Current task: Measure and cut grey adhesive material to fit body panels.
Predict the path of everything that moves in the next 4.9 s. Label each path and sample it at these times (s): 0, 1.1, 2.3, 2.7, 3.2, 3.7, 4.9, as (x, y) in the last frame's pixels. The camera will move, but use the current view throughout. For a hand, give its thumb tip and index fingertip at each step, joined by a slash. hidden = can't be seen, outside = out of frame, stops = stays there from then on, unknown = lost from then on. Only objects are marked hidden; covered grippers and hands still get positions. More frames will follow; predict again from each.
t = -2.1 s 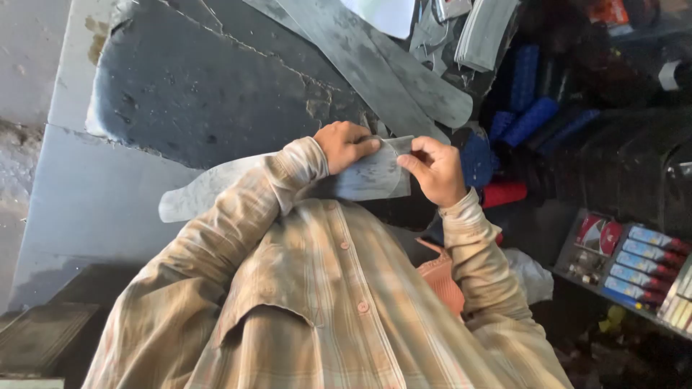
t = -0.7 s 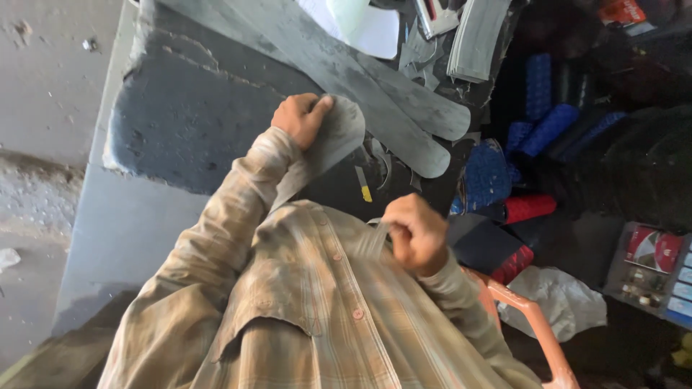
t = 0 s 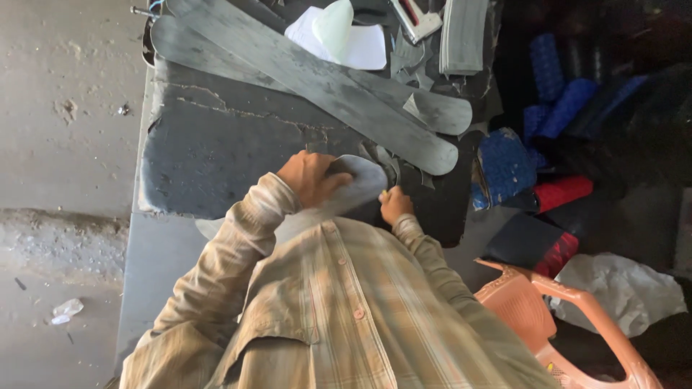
grey strip with rounded ends: (319, 211) (368, 132) (374, 146) (377, 138) (367, 132) (379, 153) (378, 166)
cutter blade with yellow grip: (384, 193) (356, 128) (398, 108) (396, 105) (372, 109) (403, 122) (400, 132)
left hand: (347, 178)/(338, 169) (351, 145)/(339, 154) (369, 150)/(351, 166) (371, 150)/(360, 160) (366, 145)/(352, 154) (367, 164)/(369, 152) (373, 163)/(380, 154)
right hand: (382, 199)/(395, 190) (370, 153)/(365, 138) (408, 128)/(413, 118) (404, 126)/(410, 115) (382, 130)/(385, 124) (419, 139)/(425, 134) (430, 157)/(435, 146)

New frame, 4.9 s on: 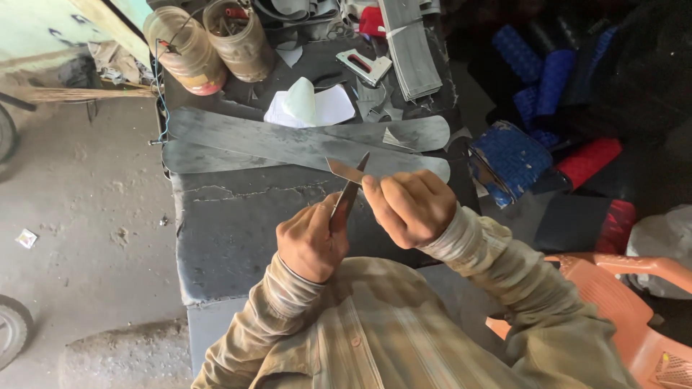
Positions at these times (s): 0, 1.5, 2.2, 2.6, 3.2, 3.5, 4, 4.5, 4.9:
grey strip with rounded ends: (345, 203) (371, 194) (373, 196) (385, 232) (361, 208) (343, 204) (350, 224) (350, 234) (351, 239)
cutter blade with yellow grip: (348, 172) (351, 210) (351, 209) (414, 141) (365, 196) (419, 152) (376, 194) (386, 162) (393, 139)
left hand: (341, 202)/(341, 193) (356, 225)/(353, 224) (354, 224)/(355, 209) (355, 254)/(359, 231) (345, 222)/(347, 209) (334, 209)/(322, 216) (341, 201)/(341, 217) (346, 214)/(334, 227) (338, 224)/(337, 227)
right hand: (377, 182)/(371, 173) (380, 219)/(372, 215) (375, 218)/(382, 217) (418, 149)/(420, 149) (384, 190)/(387, 186) (419, 160)/(420, 158) (402, 186)/(400, 188) (383, 195)/(381, 196) (407, 156)/(406, 166)

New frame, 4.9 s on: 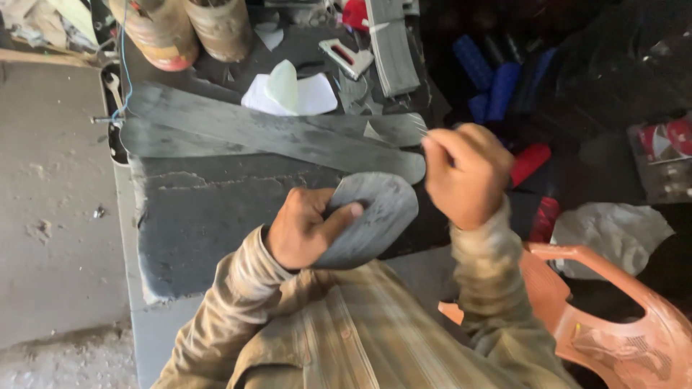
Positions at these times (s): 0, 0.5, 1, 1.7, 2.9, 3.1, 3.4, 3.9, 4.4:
grey strip with rounded ends: (368, 225) (326, 231) (303, 227) (302, 230) (270, 190) (281, 187) (279, 183) (286, 195) (290, 204)
cutter blade with yellow grip: (419, 128) (412, 190) (361, 240) hidden hidden (333, 128) (335, 175) hidden hidden
left hand: (357, 209)/(352, 213) (319, 206)/(321, 217) (307, 194)/(326, 199) (309, 198)/(323, 207) (266, 132)/(273, 153) (281, 136)/(282, 160) (277, 130)/(291, 145) (289, 143)/(305, 155) (296, 161)/(308, 173)
right hand: (430, 145)/(431, 155) (417, 196)/(427, 195) (367, 228)/(376, 227) (343, 173)/(346, 180) (345, 174)/(344, 176) (343, 128)/(341, 125) (348, 175)/(347, 168) (336, 173)/(341, 176) (344, 184)/(348, 192)

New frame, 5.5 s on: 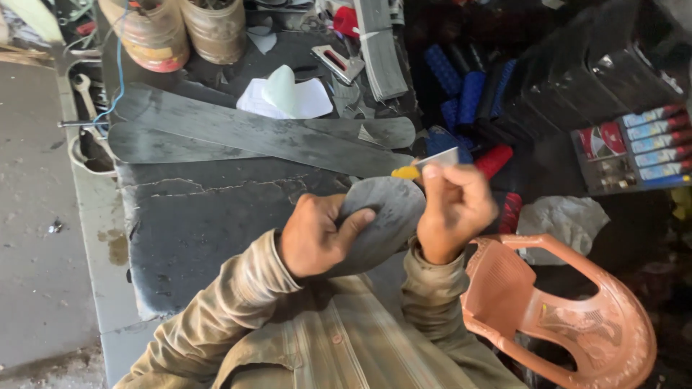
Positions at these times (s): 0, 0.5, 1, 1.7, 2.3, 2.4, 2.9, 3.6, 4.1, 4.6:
grey strip with rounded ends: (373, 229) (366, 222) (384, 183) (391, 186) (364, 217) (356, 208) (422, 182) (366, 189) (270, 207) (270, 179)
cutter blade with yellow grip: (427, 164) (431, 208) (428, 183) (424, 143) hidden hidden hidden (344, 224) stops
left hand: (369, 214)/(362, 214) (355, 198)/(361, 200) (370, 192)/(353, 199) (371, 207)/(367, 208) (358, 177)/(359, 139) (345, 170)/(344, 132) (325, 230)/(318, 206) (267, 224)/(250, 225) (231, 214)/(233, 217) (221, 196)/(208, 214)
right hand: (435, 168)/(448, 170) (434, 207)/(442, 204) (440, 198)/(441, 196) (441, 161)/(452, 163) (369, 201)/(376, 202) (358, 212)/(360, 207) (501, 154)/(497, 152) (446, 180)/(438, 176) (391, 224)/(383, 223) (374, 188)/(372, 189)

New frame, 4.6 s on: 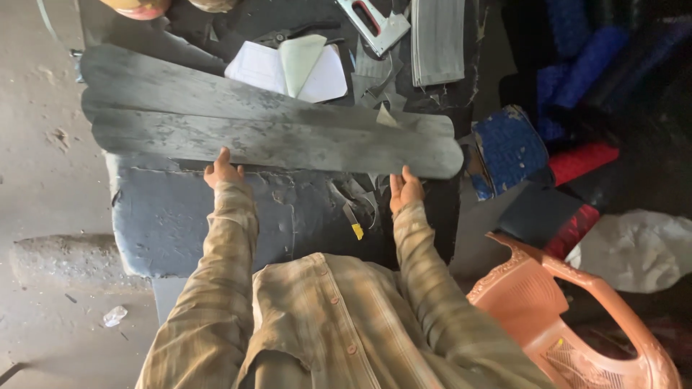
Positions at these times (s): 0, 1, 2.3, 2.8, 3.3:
grey strip with rounded ends: (276, 143) (262, 120) stops
cutter blade with yellow grip: (353, 221) (353, 221) (350, 203) (364, 199) (365, 218)
grey strip with square ends: hidden outside (265, 144) (205, 219) (162, 228)
left hand: (221, 149)/(211, 161) (283, 175)/(244, 155) (161, 235)/(160, 209) (52, 310)/(38, 303) (290, 211)/(288, 182)
right hand: (408, 169)/(407, 166) (396, 49)/(446, 20) (349, 218)/(357, 206) (362, 207)/(371, 197) (363, 213)/(369, 216)

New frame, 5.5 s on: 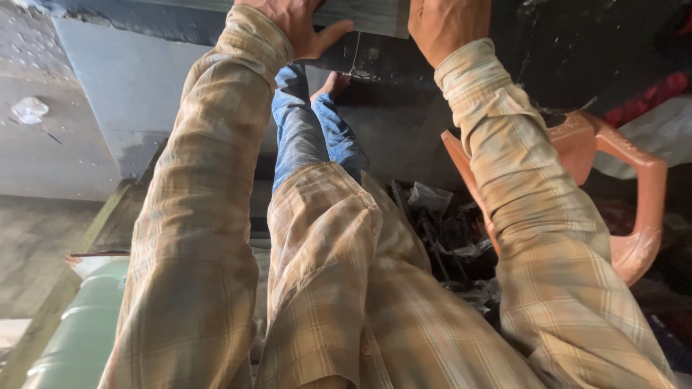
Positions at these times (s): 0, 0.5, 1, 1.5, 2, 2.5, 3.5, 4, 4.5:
cutter blade with yellow grip: hidden hidden hidden hidden (340, 57) (428, 66) (398, 138) stops
grey strip with square ends: hidden hidden outside outside outside outside (366, 167) (398, 148) (422, 127)

